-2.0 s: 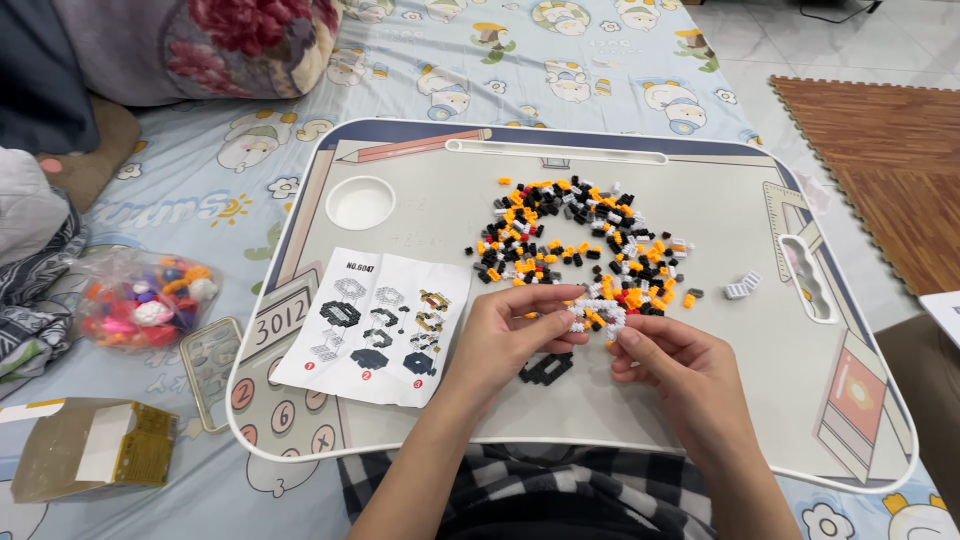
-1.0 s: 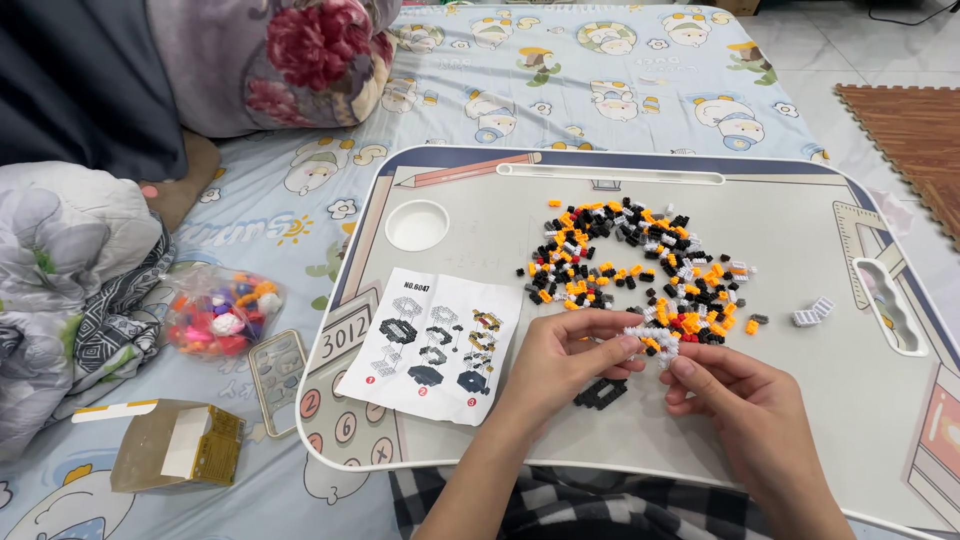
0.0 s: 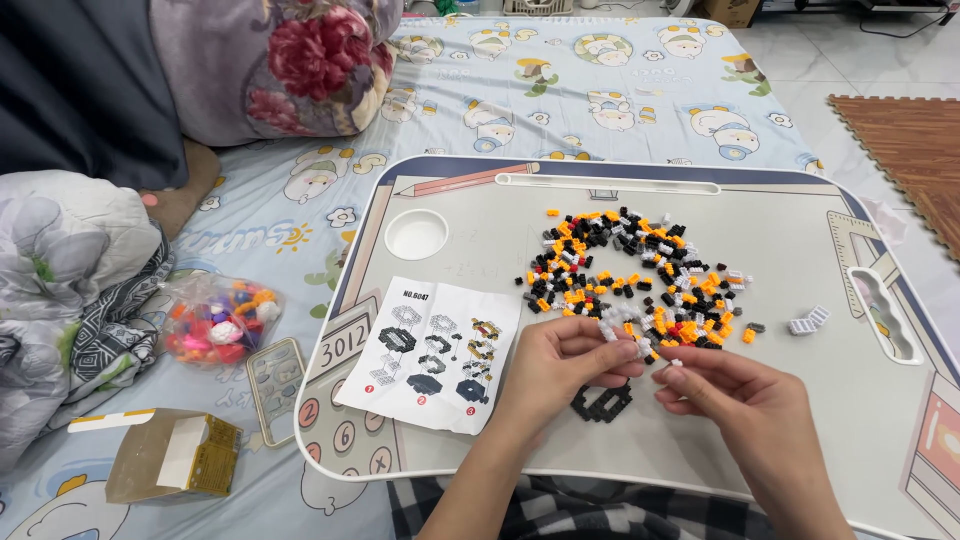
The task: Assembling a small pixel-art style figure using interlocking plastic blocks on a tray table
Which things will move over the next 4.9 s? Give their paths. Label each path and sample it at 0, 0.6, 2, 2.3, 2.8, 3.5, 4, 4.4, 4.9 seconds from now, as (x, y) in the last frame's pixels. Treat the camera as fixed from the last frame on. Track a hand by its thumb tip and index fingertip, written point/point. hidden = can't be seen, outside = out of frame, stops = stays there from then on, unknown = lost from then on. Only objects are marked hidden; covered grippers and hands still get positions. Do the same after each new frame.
white block ring: (627, 339) (638, 350) (602, 351) (615, 349) (627, 354) (635, 354) (631, 357) (632, 356) (628, 349)
tiny white block: hidden hidden hidden hidden hidden (671, 321) (665, 311) (664, 307) (651, 311)
left hand: (635, 350)/(633, 343) (632, 355)/(628, 330) (637, 375)/(630, 338) (627, 352)/(631, 337) (616, 343)/(625, 339) (623, 355)/(626, 333) (625, 365)/(623, 339) (627, 376)/(620, 338) (624, 361)/(620, 333)
right hand: (672, 372)/(664, 352) (667, 366)/(663, 353) (634, 353)/(619, 362) (644, 348)/(631, 357) (660, 347)/(645, 330) (682, 330)/(676, 315) (670, 318)/(673, 290) (667, 307)/(656, 295) (661, 321)/(652, 315)

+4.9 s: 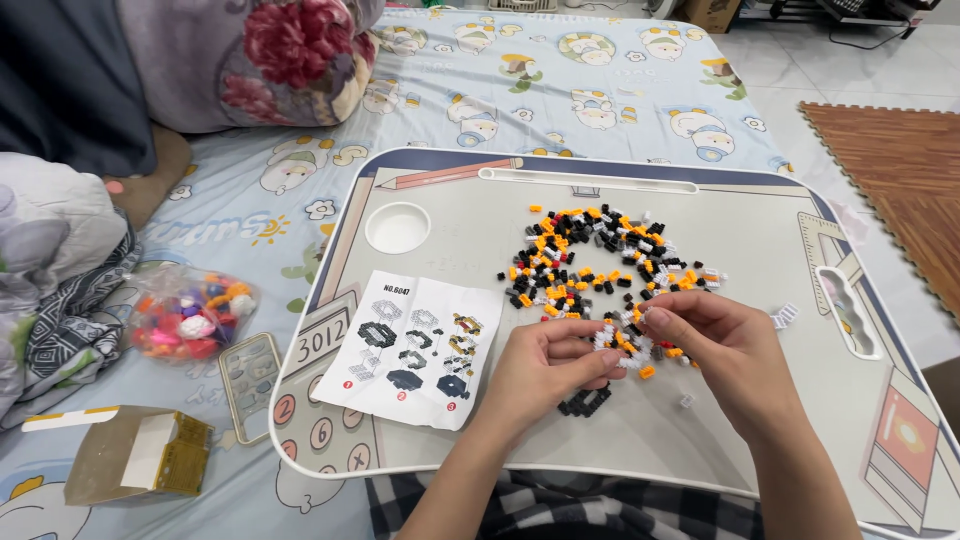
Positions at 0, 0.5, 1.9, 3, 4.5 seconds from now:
tiny white block: (642, 307) (630, 316) (608, 334) stops
right hand: (651, 317)/(643, 311) (638, 327)/(637, 310) (621, 336)/(612, 328) (617, 340)/(612, 330) (621, 343)/(611, 340)

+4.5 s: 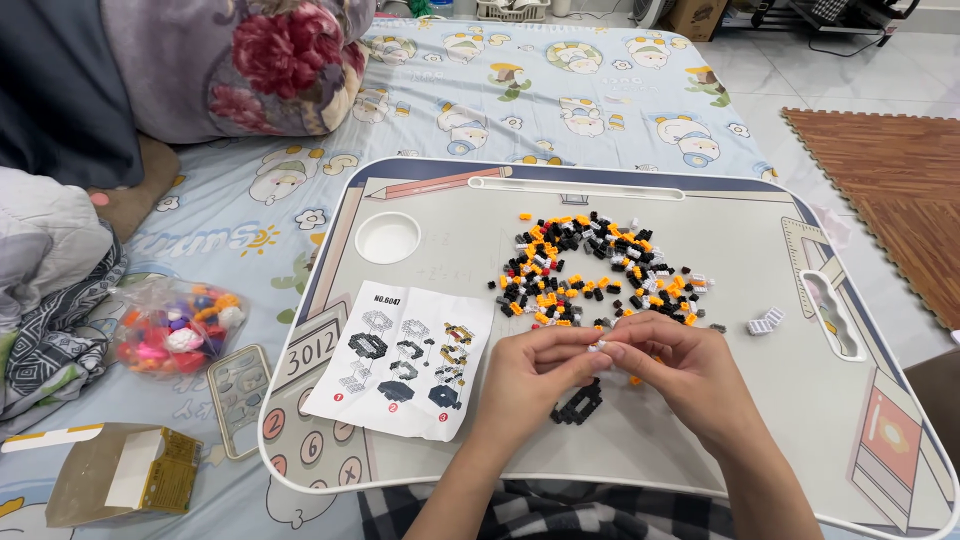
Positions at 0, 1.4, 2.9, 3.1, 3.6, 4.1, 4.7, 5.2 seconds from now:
left hand: (607, 360)/(605, 334) (597, 351)/(598, 336) (591, 350)/(592, 337) (593, 351)/(594, 339) (592, 352)/(594, 339) (597, 356)/(596, 342) (589, 341)/(578, 330) (593, 344)/(600, 347)
right hand: (610, 351)/(600, 347) (657, 361)/(647, 337) (606, 360)/(607, 331) (611, 361)/(613, 329) (606, 360)/(607, 331) (609, 365)/(610, 331) (596, 365)/(596, 353) (611, 354)/(609, 354)

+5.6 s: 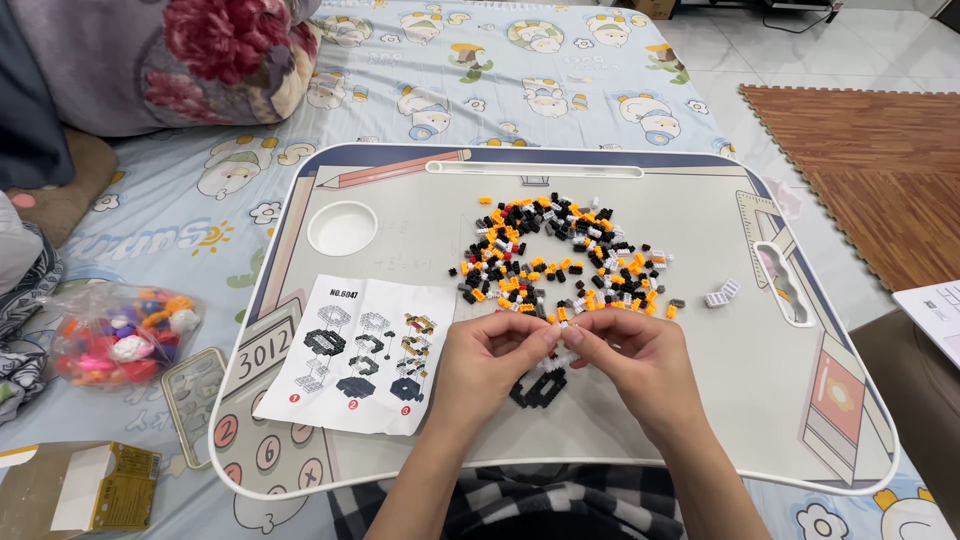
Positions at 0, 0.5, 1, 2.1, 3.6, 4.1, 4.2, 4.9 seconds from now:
white block ring: (558, 349) (625, 323) (620, 318) (615, 331) (568, 377) (573, 383) (573, 381) (562, 376)
left hand: (557, 335)/(555, 331) (553, 380)/(526, 325) (555, 403)/(531, 347) (549, 418)/(527, 366) (571, 400)/(553, 351) (573, 407)/(552, 360) (571, 409)/(555, 358) (544, 410)/(530, 354)
right hand: (568, 335)/(565, 330) (640, 304)/(635, 301) (641, 307)/(633, 295) (637, 338)/(626, 314) (590, 372)/(580, 356) (588, 409)/(575, 359) (588, 409)/(576, 361) (577, 402)/(566, 361)

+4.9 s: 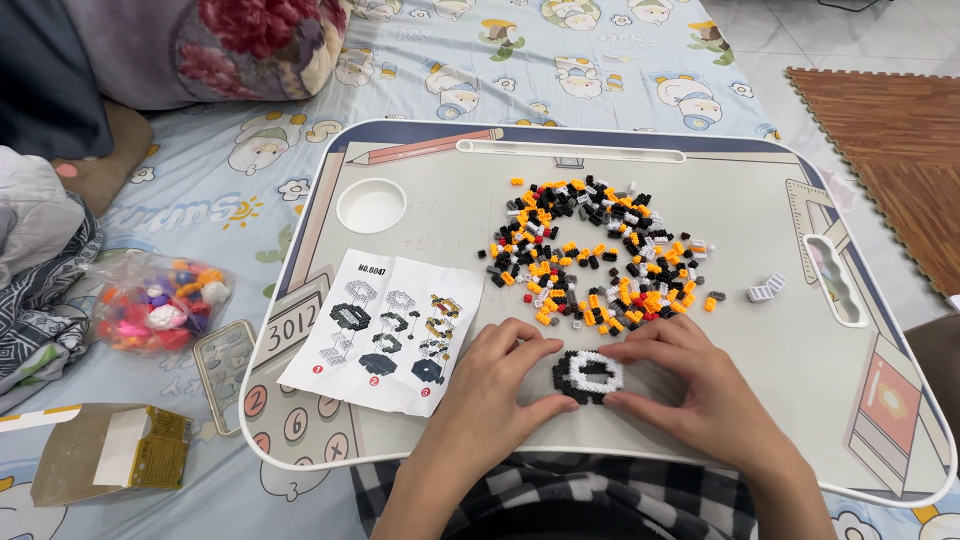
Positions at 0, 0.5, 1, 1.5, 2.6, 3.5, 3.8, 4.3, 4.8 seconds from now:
white block ring: (595, 372) (613, 366) (629, 362) (639, 350) (593, 390) (594, 396) (596, 395) (597, 392) (601, 386)
black block ring: (583, 376) (583, 377) (586, 376) (587, 394) (589, 398) (592, 399) (595, 398) (595, 393) (599, 388)
left hand: (575, 407)/(563, 348) (565, 395)/(558, 359) (589, 399)/(579, 368) (602, 419)/(574, 383) (577, 418)/(572, 374) (579, 419)/(573, 381) (580, 420)/(574, 381) (586, 438)/(580, 379) (593, 446)/(579, 374)
right hand: (610, 400)/(600, 356) (628, 389)/(613, 347) (642, 385)/(632, 345) (650, 376)/(644, 331) (601, 421)/(596, 374) (604, 430)/(606, 381) (608, 422)/(609, 383) (609, 415)/(607, 380) (617, 416)/(602, 384)

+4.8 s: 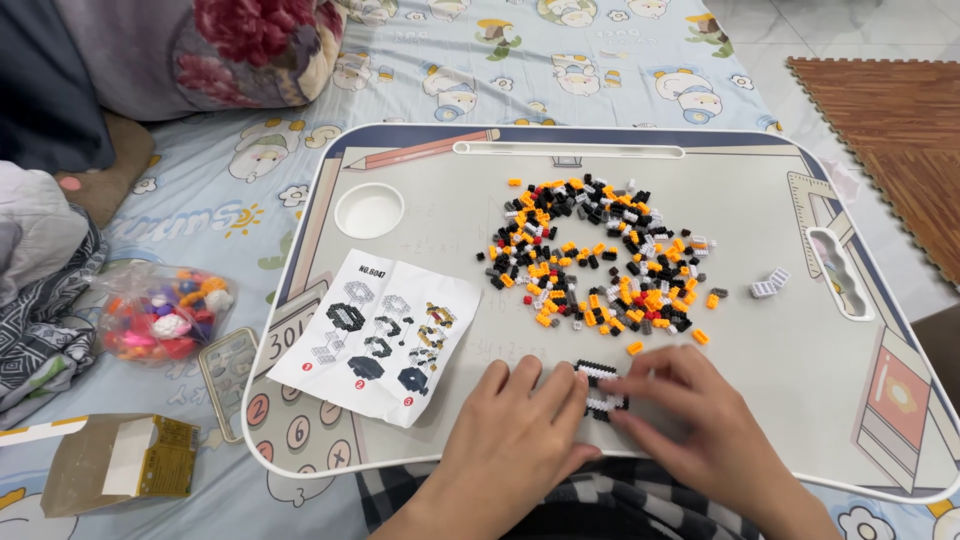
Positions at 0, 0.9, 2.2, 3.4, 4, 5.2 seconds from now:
left hand: (594, 451)/(578, 378) (588, 462)/(592, 373) (591, 466)/(601, 398) (586, 459)/(601, 400) (588, 457)/(600, 402) (589, 464)/(598, 389)
right hand: (617, 420)/(601, 387) (619, 411)/(609, 392) (615, 408)/(608, 395) (641, 386)/(626, 366) (652, 381)/(627, 377) (647, 394)/(616, 379)

